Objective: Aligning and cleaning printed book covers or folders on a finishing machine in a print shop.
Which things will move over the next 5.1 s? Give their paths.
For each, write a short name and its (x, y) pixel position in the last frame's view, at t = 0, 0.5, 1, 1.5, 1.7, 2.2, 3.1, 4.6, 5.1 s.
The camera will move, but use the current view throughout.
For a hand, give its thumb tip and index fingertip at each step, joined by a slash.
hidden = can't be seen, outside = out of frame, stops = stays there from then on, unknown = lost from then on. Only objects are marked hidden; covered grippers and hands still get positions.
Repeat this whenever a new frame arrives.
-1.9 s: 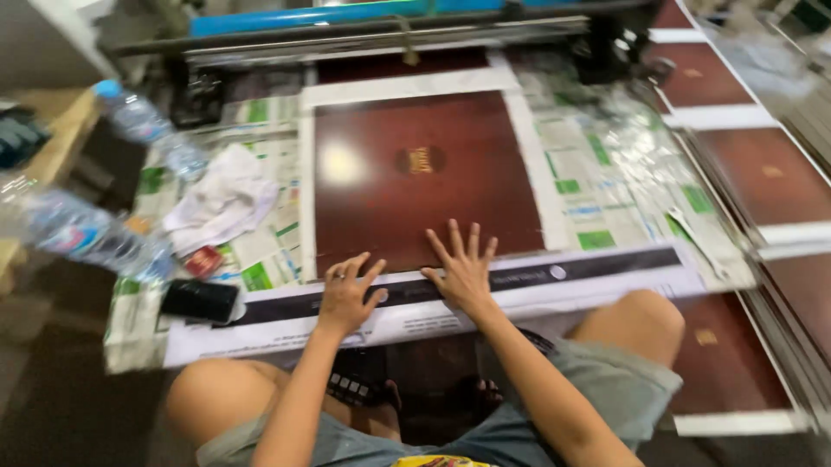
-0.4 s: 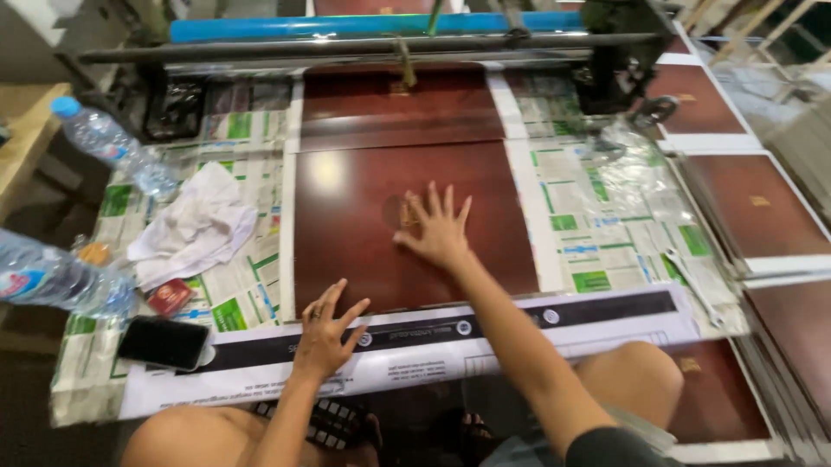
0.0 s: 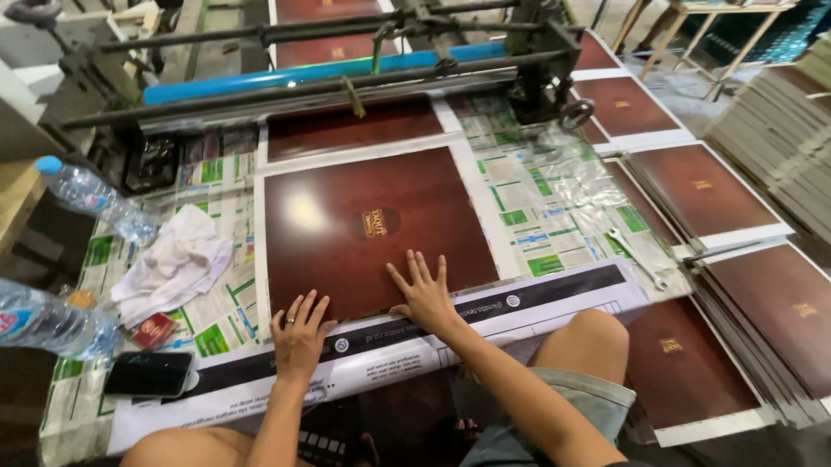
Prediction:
maroon printed cover sheet: (374, 224) (371, 213) (369, 186) (352, 143) (345, 133) (330, 116) (330, 116) hidden hidden
maroon printed cover sheet: hidden (380, 226) (380, 226) (380, 226) (380, 226) (380, 226) (367, 198) (349, 123) (349, 123)
left hand: (333, 321)/(324, 297) (337, 338)/(328, 308) (331, 329)/(329, 304) (328, 318)/(327, 295) (328, 317)/(326, 294) (327, 316)/(326, 294) (343, 328)/(335, 303) (348, 330)/(338, 301) (341, 329)/(335, 300)
right hand: (390, 310)/(390, 262) (392, 288)/(386, 264) (379, 283)/(385, 243) (375, 232)/(381, 194) (369, 216)/(376, 181) (368, 254)/(376, 211) (397, 295)/(392, 266) (372, 245)/(379, 207) (405, 287)/(382, 257)

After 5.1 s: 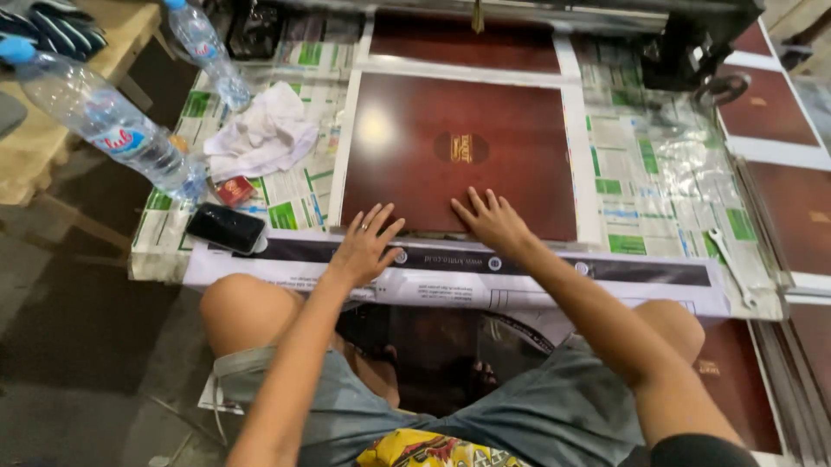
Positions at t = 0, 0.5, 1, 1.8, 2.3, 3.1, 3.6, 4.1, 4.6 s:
maroon printed cover sheet: (461, 149) (468, 152) (462, 124) (455, 75) (462, 57) (462, 57) hidden hidden hidden
crumpled white cloth: (262, 132) (262, 132) (262, 132) (262, 132) (272, 137) (430, 146) (450, 115) (528, 156) (543, 126)
left hand: (400, 256)/(401, 227) (376, 279)/(377, 257) (392, 258)/(400, 226) (392, 243)/(398, 218) (324, 170)/(295, 148) (382, 222)/(369, 189) (395, 227)/(370, 184) stops
right hand: (468, 236)/(455, 200) (469, 234)/(466, 207) (453, 218)/(462, 183) (459, 151)/(466, 121) (491, 198)/(506, 167) (438, 174)/(436, 157) (490, 124)/(489, 120) (477, 145)/(508, 130) (504, 119)/(510, 120)

